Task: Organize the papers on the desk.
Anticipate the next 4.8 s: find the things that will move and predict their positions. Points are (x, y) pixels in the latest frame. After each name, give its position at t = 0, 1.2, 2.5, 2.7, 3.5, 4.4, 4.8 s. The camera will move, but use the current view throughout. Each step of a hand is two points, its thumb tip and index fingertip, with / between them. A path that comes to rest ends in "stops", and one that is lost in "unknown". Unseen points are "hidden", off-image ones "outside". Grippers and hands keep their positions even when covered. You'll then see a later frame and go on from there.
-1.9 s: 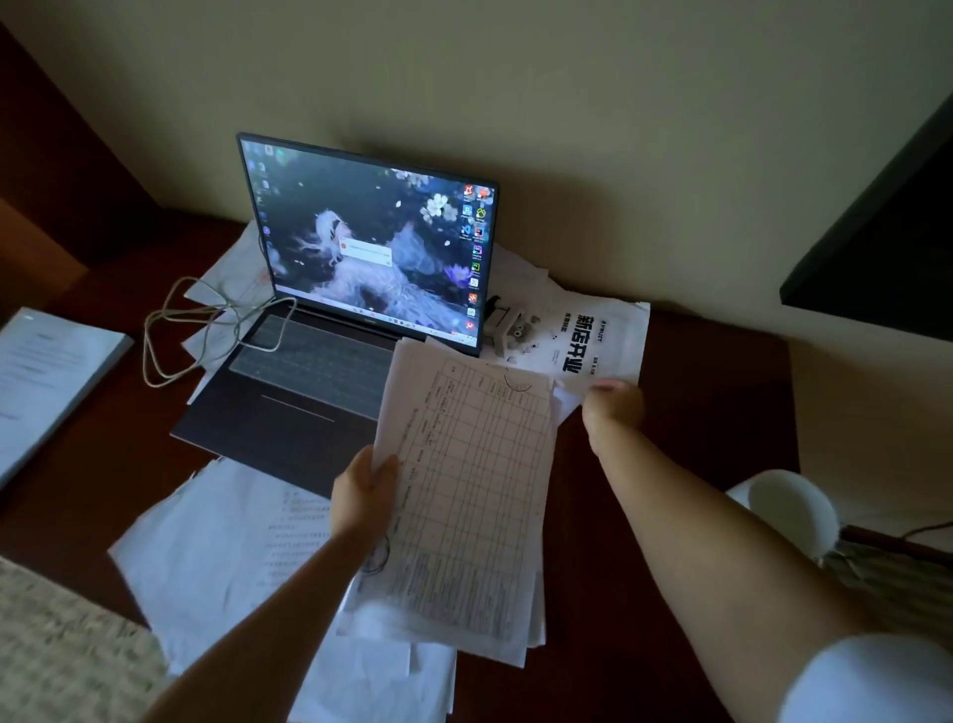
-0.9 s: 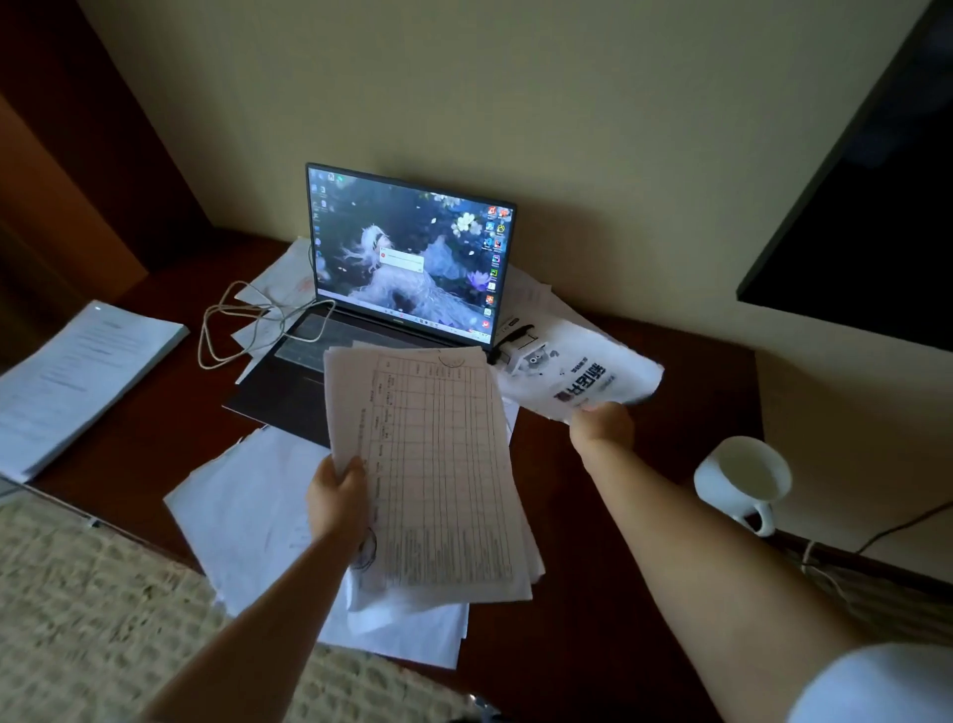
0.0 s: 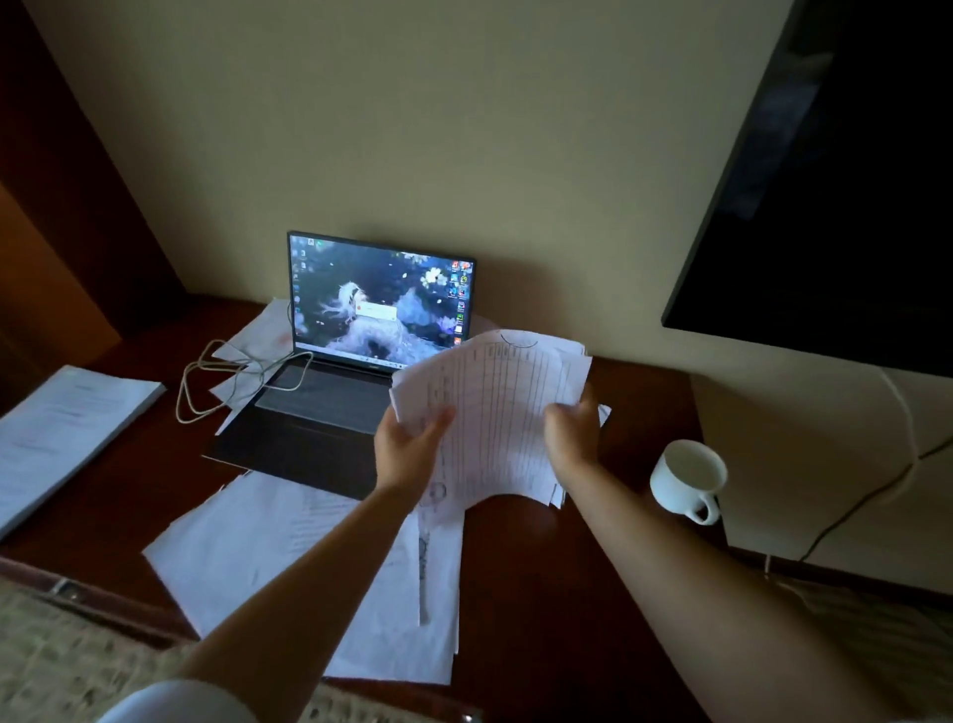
stack of stamped table forms: (494, 420) (505, 465) (114, 515) (108, 521) (77, 445) stops
left hand: (449, 410)/(429, 401) (481, 462)/(459, 458) outside outside outside (13, 459)/(43, 443) (75, 529)/(107, 516)
right hand: (557, 416)/(553, 382) (551, 460)/(565, 452) (122, 486)/(151, 471) (119, 473)/(136, 461) (91, 418)/(102, 415) (92, 461)/(123, 445) (149, 531)/(178, 506)

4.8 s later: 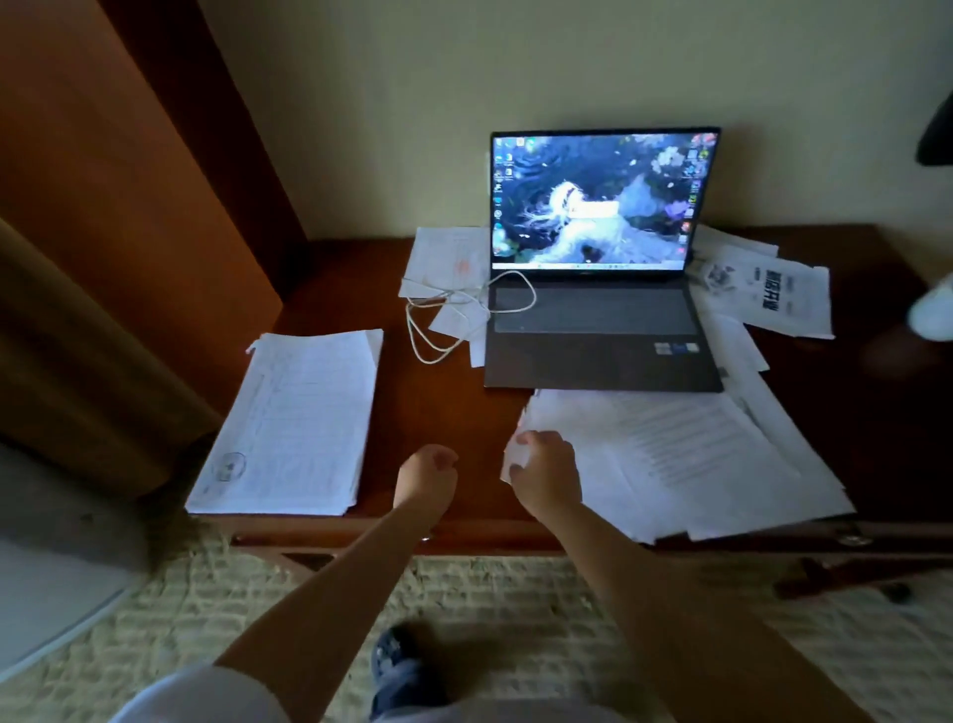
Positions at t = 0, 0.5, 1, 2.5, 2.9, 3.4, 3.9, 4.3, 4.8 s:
bunch of printed text sheets: (707, 455) (707, 455) (712, 475) (810, 462) (845, 502) (852, 488) (841, 456) (808, 438) (838, 437)
left hand: (443, 473)/(457, 456) (574, 462)/(572, 449) (668, 399)/(668, 398) unknown
right hand: (516, 458)/(521, 432) (651, 450)/(661, 438) (714, 412)/(749, 413) (900, 472)/(913, 467) outside outside/(938, 476) (948, 465)/(926, 471) (910, 468)/(885, 471) (952, 475)/(937, 466)

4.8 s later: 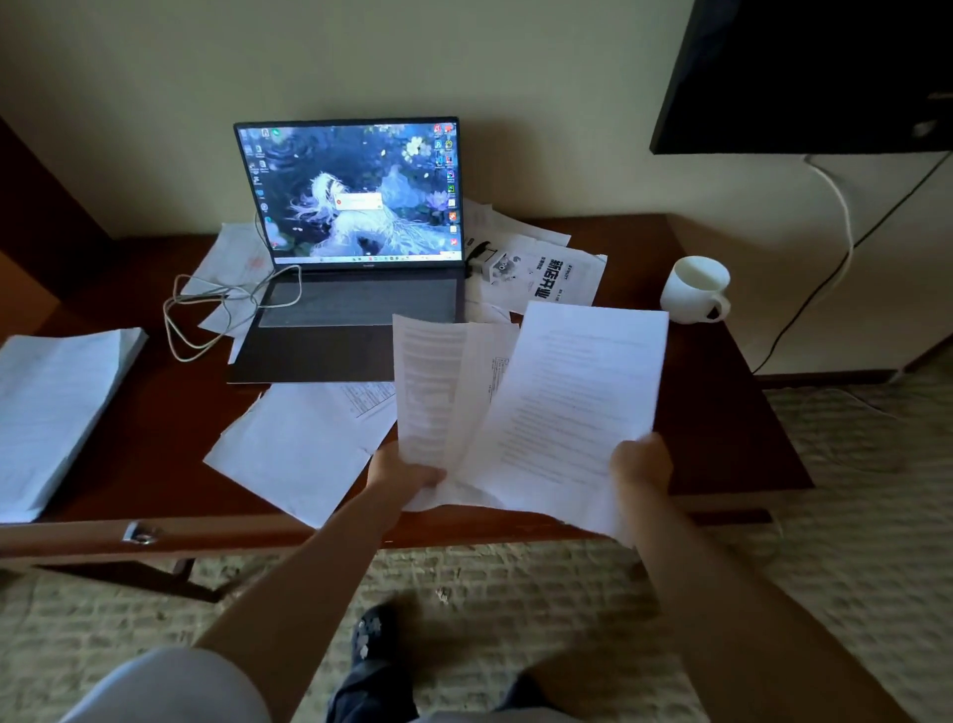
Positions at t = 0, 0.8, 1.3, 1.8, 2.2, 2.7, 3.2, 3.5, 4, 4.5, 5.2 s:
bunch of printed text sheets: (536, 417) (503, 425) (483, 411) (471, 323) (467, 336) (532, 393) (555, 420) stops
bunch of blank-backed white sheets: (293, 450) (293, 450) (293, 450) (293, 450) (293, 450) (293, 450) (293, 450) (293, 450) (293, 450) (328, 461) (377, 474)
left hand: (448, 477)/(427, 453) (453, 476)/(454, 451) (438, 433)/(437, 415) (432, 330)/(406, 309) (425, 334)/(406, 329) (464, 427)/(478, 406) (457, 443)/(465, 432) (410, 426)/(415, 416) (393, 387)/(419, 353) (388, 377)/(416, 344) (388, 366)/(424, 332)
right hand: (637, 450)/(639, 442) (578, 436)/(560, 417) (529, 418)/(537, 392) (538, 315)/(551, 300) (527, 321)/(544, 289) (598, 395)/(608, 363) (572, 430)/(590, 389) (477, 420)/(473, 394) (421, 405)/(418, 403) (391, 387)/(397, 399) (441, 388)/(444, 397)

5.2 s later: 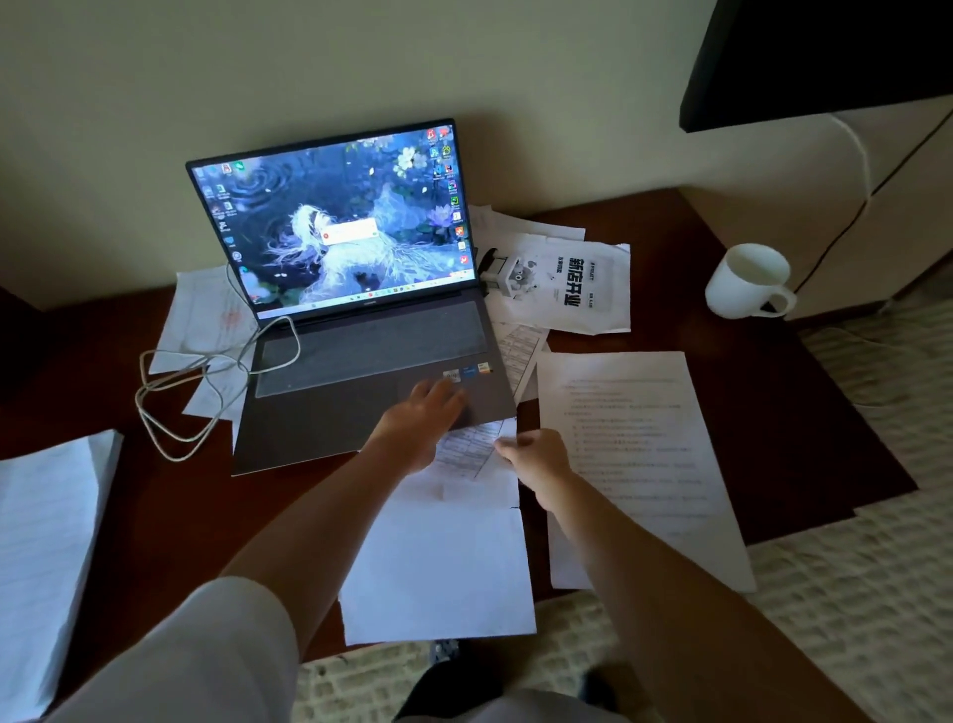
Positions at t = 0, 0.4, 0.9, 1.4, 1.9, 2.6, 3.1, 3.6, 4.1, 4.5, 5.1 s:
flyer with bold Chinese title and cartoon: (560, 282) (560, 282) (560, 282) (560, 282) (560, 282) (560, 282) (560, 282) (585, 300) (617, 396) (625, 453) (610, 459)
bunch of blank-backed white sheets: (439, 552) (488, 597) (600, 528) (639, 492) (620, 495) (620, 495) (620, 495) (620, 495) (620, 495) (620, 495) hidden
left hand: (430, 431)/(462, 383) (437, 439)/(466, 392) (454, 444)/(471, 400) (510, 452)/(518, 434) (512, 427)/(515, 397) (509, 437)/(503, 411) (512, 434)/(506, 400) (517, 433)/(516, 400) (511, 424)/(517, 392) (511, 431)/(512, 399) (519, 429)/(516, 398)
right hand: (495, 445)/(504, 459) (524, 495)/(536, 499) (636, 445)/(624, 441) (695, 416)/(713, 377) (596, 415)/(585, 394) (556, 387)/(541, 388) (559, 324)/(573, 306) (608, 328)/(620, 303) (703, 364)/(710, 354) (693, 383)/(683, 386) (595, 360)/(585, 338)

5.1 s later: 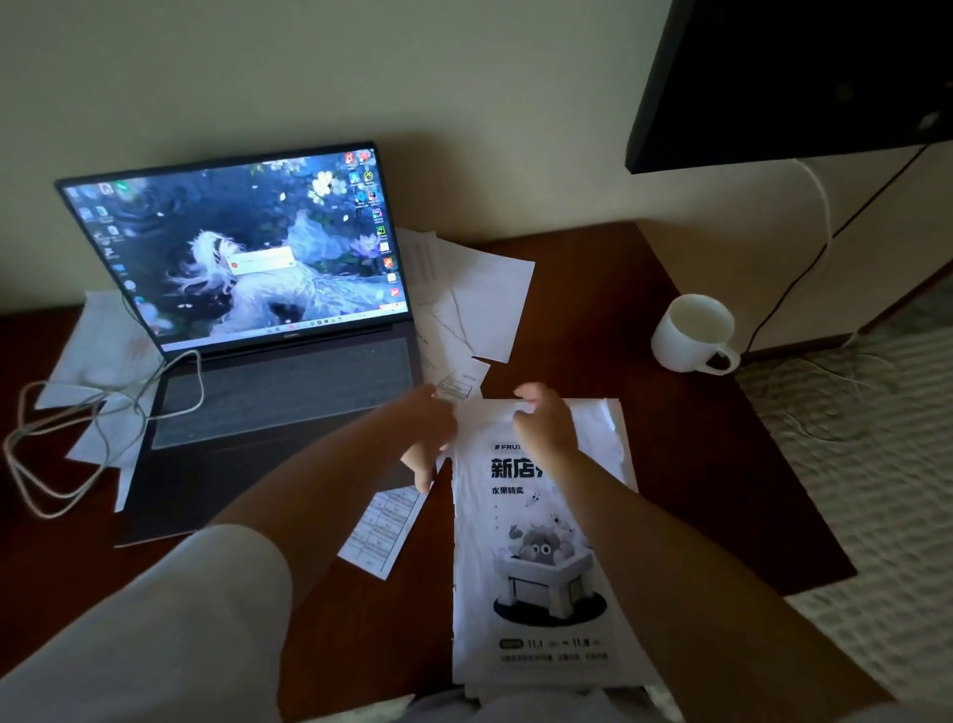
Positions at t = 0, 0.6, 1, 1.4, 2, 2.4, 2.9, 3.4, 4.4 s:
bunch of documents with titled top page: (450, 358) (443, 344) (459, 298) (464, 290) (501, 257) (515, 269) (540, 277) (521, 509) (525, 510)
left hand: (434, 492)/(439, 454) (438, 484)/(436, 450) (437, 485)/(431, 451) (443, 478)/(442, 441) (431, 483)/(427, 444) (437, 470)/(454, 429) (442, 372)/(457, 355) (469, 478)/(455, 467) (477, 531)/(443, 495)
right hand: (524, 416)/(516, 389) (449, 367)/(447, 371) (518, 293)/(519, 296) (498, 314)/(496, 310) (548, 296)/(559, 286) (562, 305)/(574, 297) (615, 310)/(631, 296) (612, 423)/(607, 441) (593, 479)/(586, 478)

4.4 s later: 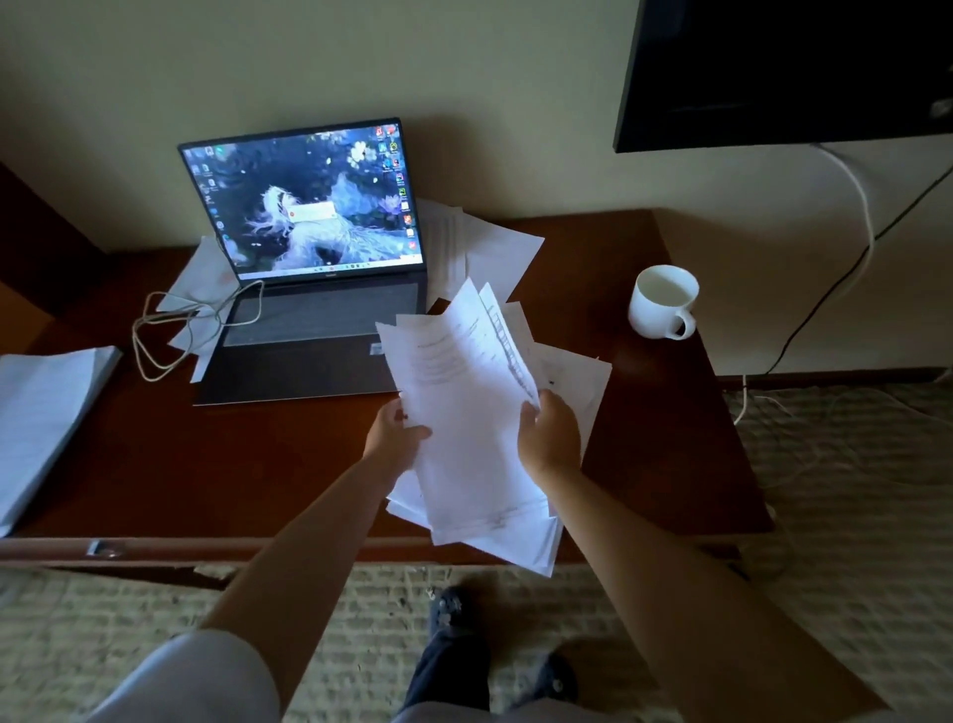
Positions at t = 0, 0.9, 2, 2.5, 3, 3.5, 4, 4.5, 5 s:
bunch of documents with titled top page: (468, 414) (488, 440) (431, 338) (428, 345) (420, 341) (419, 334) (420, 333) (425, 309) (441, 335)
left hand: (430, 428)/(412, 401) (460, 421)/(445, 396) (388, 300)/(331, 243) (385, 302)/(329, 224) (369, 278)/(338, 248) (376, 302)/(360, 286) (295, 261)/(292, 233) (386, 318)/(366, 296) (408, 358)/(389, 333)
right hand: (530, 401)/(531, 405) (548, 437)/(589, 437) (516, 259)/(550, 234) (528, 222)/(556, 219) (469, 258)/(476, 265) (461, 319)/(470, 303) (454, 322)/(465, 308) (463, 298)/(469, 283) (474, 354)/(481, 329)

